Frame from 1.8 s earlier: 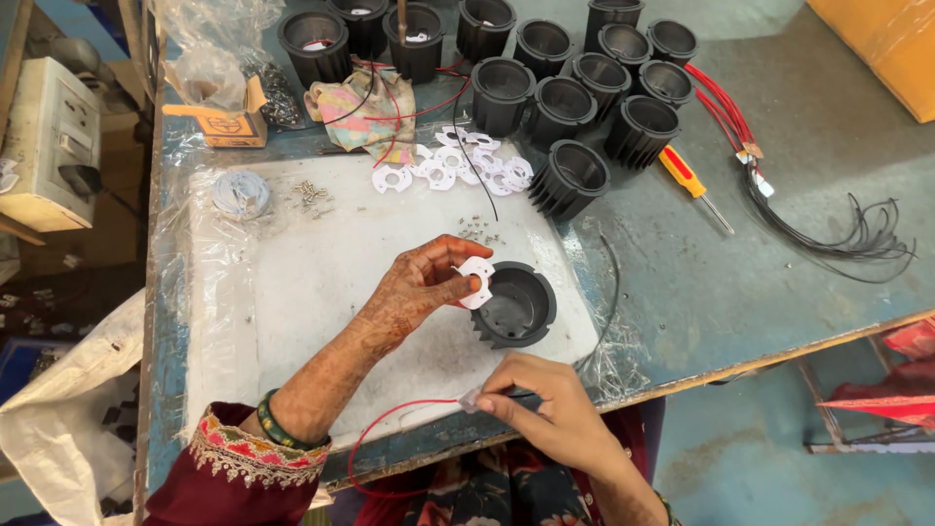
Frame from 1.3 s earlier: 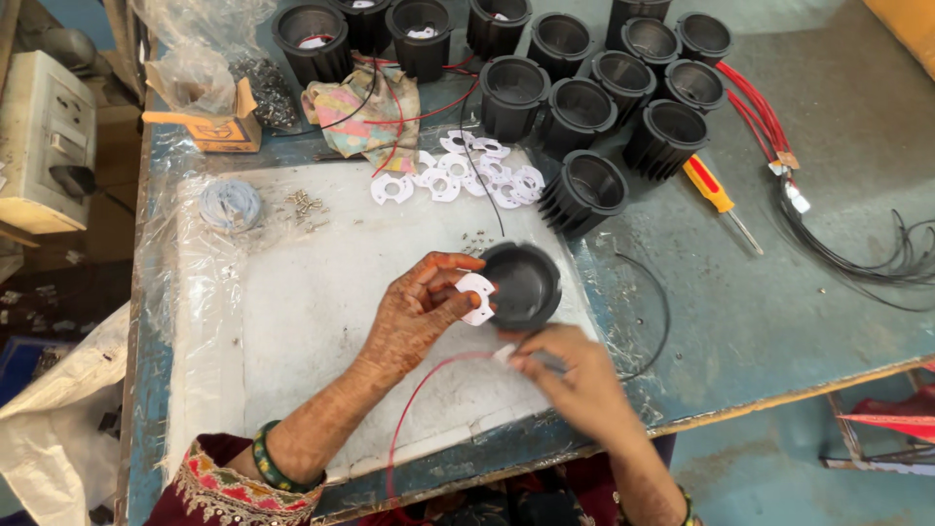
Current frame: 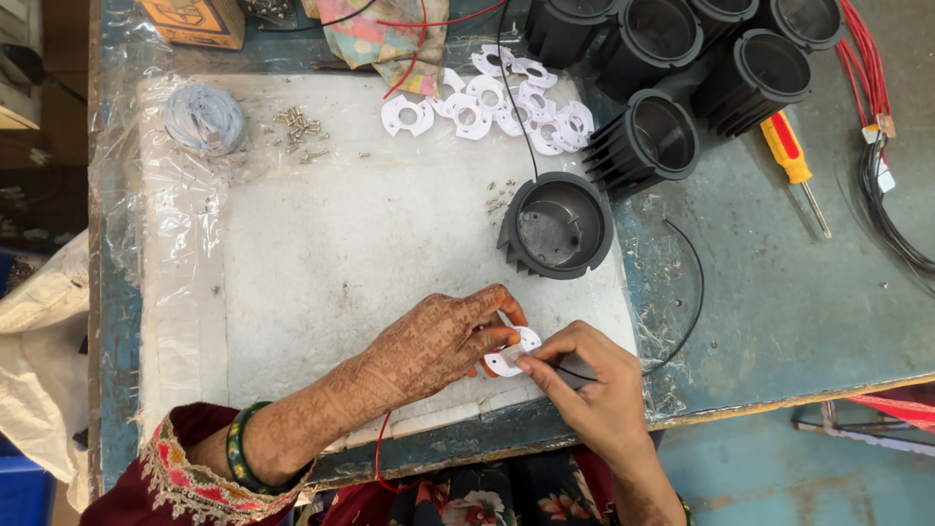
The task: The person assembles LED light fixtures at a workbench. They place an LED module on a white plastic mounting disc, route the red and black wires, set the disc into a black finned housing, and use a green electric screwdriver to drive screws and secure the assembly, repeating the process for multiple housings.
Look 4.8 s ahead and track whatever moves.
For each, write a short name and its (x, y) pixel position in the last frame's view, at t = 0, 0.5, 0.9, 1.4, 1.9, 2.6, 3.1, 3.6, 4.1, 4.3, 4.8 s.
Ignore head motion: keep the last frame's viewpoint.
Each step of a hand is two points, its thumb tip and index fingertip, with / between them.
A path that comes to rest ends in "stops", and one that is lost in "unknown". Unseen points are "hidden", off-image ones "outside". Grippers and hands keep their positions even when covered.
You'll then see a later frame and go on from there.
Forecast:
white plastic mounting disc: (511, 352) (521, 347) (529, 373) (392, 279) (346, 251) (343, 247) (343, 247) (336, 248) (333, 253) (339, 259) (347, 260)
LED module with red and black wires: (516, 357) (521, 350) (529, 373) (393, 280) (347, 251) (344, 246) (344, 246) (337, 247) (334, 253) (341, 259) (349, 260)
small white paste applicator strip: hidden hidden hidden hidden hidden (104, 53) (141, 77) (175, 81) (161, 50) (172, 58) (177, 49)
left hand: (509, 341)/(508, 325) (514, 357)/(522, 325) (516, 376)/(539, 346) (379, 280)/(401, 255) (335, 251)/(357, 233) (333, 249)/(354, 232) (333, 251)/(355, 234) (329, 249)/(348, 235) (325, 252)/(343, 238) (327, 260)/(347, 244) (329, 262)/(355, 244)
right hand: (526, 363)/(540, 357) (528, 355)/(536, 336) (546, 375)/(545, 368) (429, 291)/(427, 266) (131, 85)/(122, 71) (119, 48)/(106, 36) (169, 67)/(156, 63) (194, 56)/(191, 61) (189, 41)/(188, 38) (194, 63)/(187, 51) (209, 45)/(200, 34)

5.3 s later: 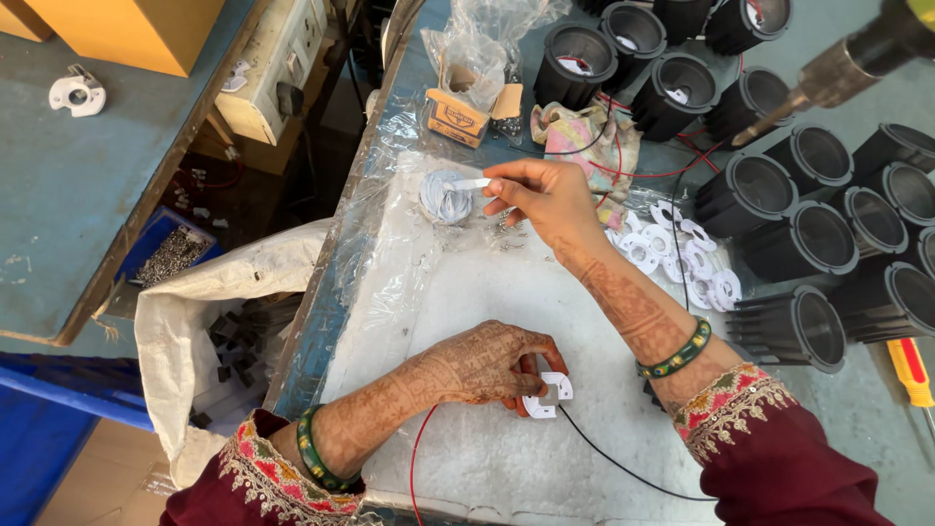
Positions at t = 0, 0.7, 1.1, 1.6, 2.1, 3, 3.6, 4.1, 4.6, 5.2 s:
white plastic mounting disc: (548, 394) (547, 394) (548, 394) (542, 399) (540, 398) (541, 398) (537, 410) (546, 435) (544, 455) (543, 454)
LED module with red and black wires: (549, 394) (548, 396) (549, 396) (544, 399) (542, 398) (543, 398) (539, 410) (548, 435) (544, 455) (543, 454)
small white paste applicator strip: (469, 184) (473, 190) (473, 183) (460, 199) (466, 177) (467, 186) (525, 166) (591, 465) (556, 466) (560, 457)
left hand: (538, 395)/(557, 379) (539, 397)/(558, 382) (539, 393)/(559, 380) (535, 398)/(552, 386) (534, 398)/(551, 384) (534, 397)/(551, 383) (527, 406)/(549, 391) (538, 430)/(563, 414) (530, 448)/(558, 434) (530, 448)/(557, 433)
right hand: (496, 184)/(486, 175) (502, 177)/(493, 187) (501, 177)/(492, 174) (490, 188)/(477, 191) (495, 188)/(487, 173) (492, 193)/(490, 184) (571, 185)/(563, 170) (627, 493)/(625, 474) (586, 493)/(580, 474) (589, 473)/(586, 456)

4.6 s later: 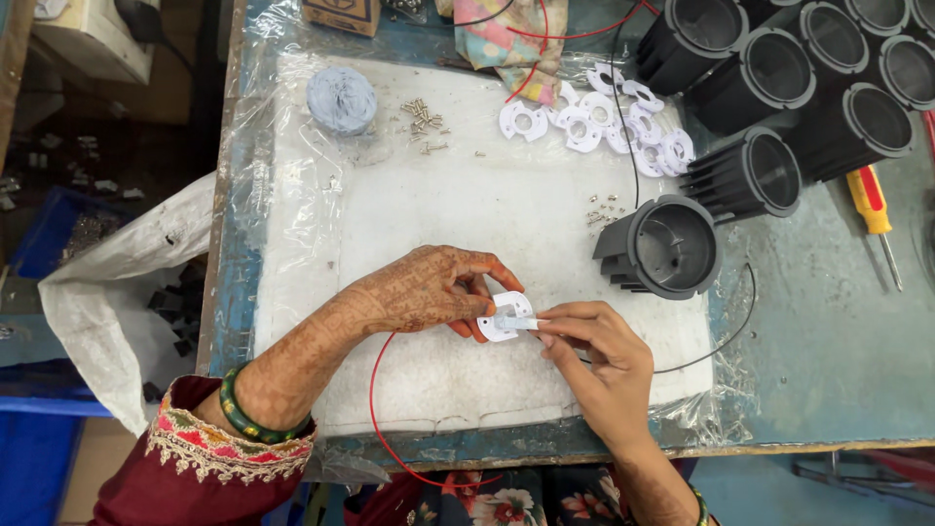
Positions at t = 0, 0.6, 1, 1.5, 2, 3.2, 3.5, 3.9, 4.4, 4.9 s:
right hand: (550, 341)/(542, 325) (551, 324)/(546, 308) (561, 311)/(550, 296) (565, 312)/(553, 299) (574, 331)/(556, 315) (559, 336)/(553, 322) (550, 342)/(544, 327) (546, 331)/(540, 316) (567, 329)/(560, 312) (591, 288)/(585, 274)

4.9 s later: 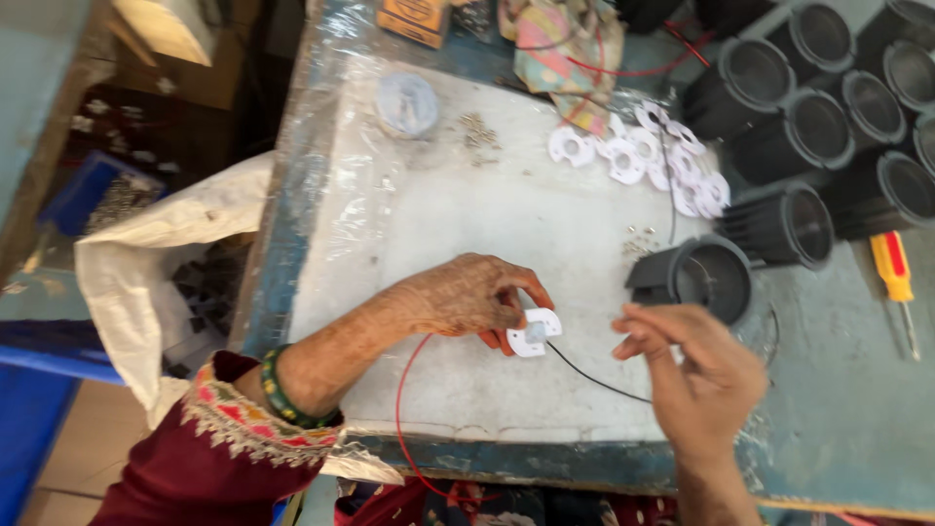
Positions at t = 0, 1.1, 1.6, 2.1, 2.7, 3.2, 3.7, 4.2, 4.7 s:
white plastic mounting disc: (533, 332) (523, 317) (527, 327) (605, 402) (654, 455) (642, 466) (652, 496) (677, 442) (710, 437)
LED module with red and black wires: (535, 332) (524, 317) (528, 327) (606, 404) (654, 457) (642, 467) (652, 498) (677, 442) (711, 441)
black finned housing: (692, 282) (692, 282) (692, 282) (692, 282) (692, 282) (685, 312) (678, 367) (653, 364) (653, 364)
left hand: (518, 323)/(544, 314) (506, 310)/(534, 301) (512, 319)/(538, 310) (593, 398)/(609, 380) (643, 448)/(655, 432) (631, 452)/(647, 442) (636, 477)/(661, 470) (653, 433)/(677, 411) (699, 439)/(724, 415)
right hand: (632, 318)/(627, 303) (414, 115)/(415, 89) (588, 310)/(580, 288) (623, 428)/(619, 407) (699, 388)/(796, 327) (655, 357)/(752, 270) (641, 392)/(761, 328) (696, 448)/(763, 342) (726, 458)/(722, 442)

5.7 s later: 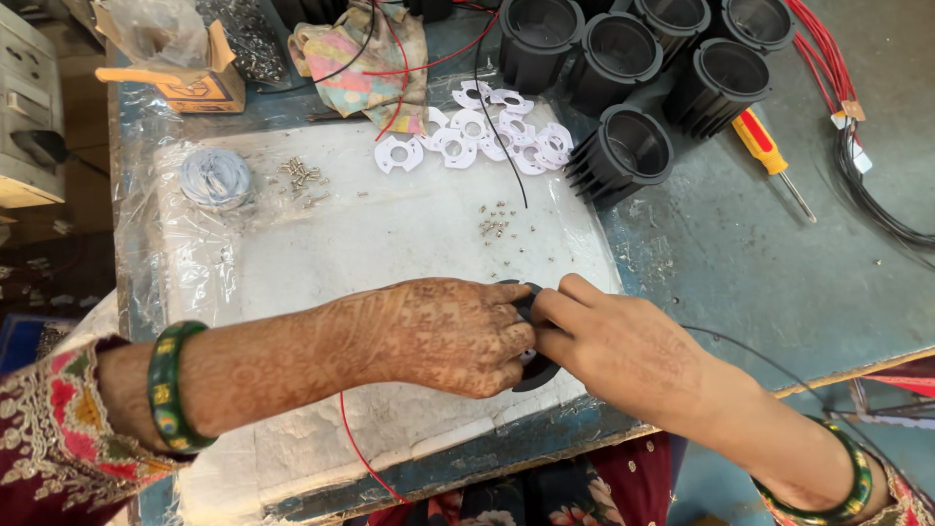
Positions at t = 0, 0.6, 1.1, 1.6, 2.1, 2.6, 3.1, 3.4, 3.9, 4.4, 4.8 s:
white plastic mounting disc: hidden hidden (519, 315) (509, 342) (517, 348) (514, 349) (507, 355) (504, 354) (488, 342) (469, 358) (486, 362)
LED module with red and black wires: (529, 348) (537, 322) (517, 317) (507, 341) (512, 347) (510, 348) (503, 354) (500, 353) (485, 340) (463, 356) (481, 362)
black finned housing: (523, 336) (523, 336) (523, 336) (514, 349) (524, 353) (521, 348) (514, 354) (481, 363) stops
left hand: (489, 364)/(484, 356) (494, 350)/(495, 346) (478, 368)/(488, 348) (463, 389)/(484, 371) (473, 406)/(489, 378) (471, 403)/(484, 380) (468, 408)/(477, 384) (463, 411)/(472, 388) (458, 386)/(464, 373) (429, 404)/(440, 392) (445, 416)/(455, 396)
right hand: (574, 361)/(547, 342) (583, 348)/(546, 329) (542, 408)/(584, 344) (511, 401)/(517, 289) (528, 393)/(501, 294) (529, 392)/(499, 295) (524, 408)/(508, 297) (703, 502)/(642, 426) unknown

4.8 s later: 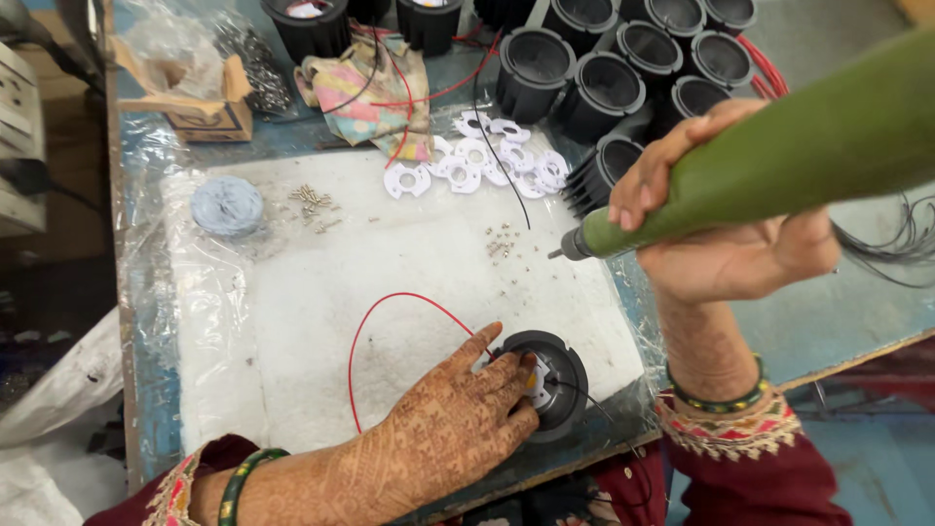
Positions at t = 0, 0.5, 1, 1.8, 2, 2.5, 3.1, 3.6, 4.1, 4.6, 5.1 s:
white plastic mounting disc: (538, 380) (541, 374) (541, 373) (542, 388) (540, 391) (541, 392) (546, 389) (545, 385) (542, 392) (549, 377) (551, 352)
LED module with red and black wires: (533, 380) (537, 374) (537, 374) (537, 387) (536, 391) (537, 393) (542, 390) (542, 385) (540, 392) (546, 377) (548, 353)
green electric screwdriver: (774, 153) (748, 174) (740, 174) (769, 316) (758, 392) (760, 404) (738, 407) (723, 401) (727, 410) (757, 217) (697, 192)
left hand: (504, 434)/(510, 414) (506, 431)/(511, 406) (507, 429)/(511, 405) (503, 447)/(514, 420) (502, 452)/(514, 424) (504, 455)/(518, 429) (508, 451)/(520, 428) (514, 450)/(515, 431) (509, 454)/(510, 435) (513, 428)/(516, 412) (518, 407)/(521, 392)
right hand: (841, 215)/(704, 144) (793, 219)/(690, 158) (786, 218)/(686, 162) outside/(902, 322) (875, 398)/(881, 408) (825, 387)/(791, 412) (821, 412)/(796, 372) (772, 422)/(768, 386) (844, 468)/(789, 400) (932, 258)/(779, 186) (837, 213)/(681, 161)

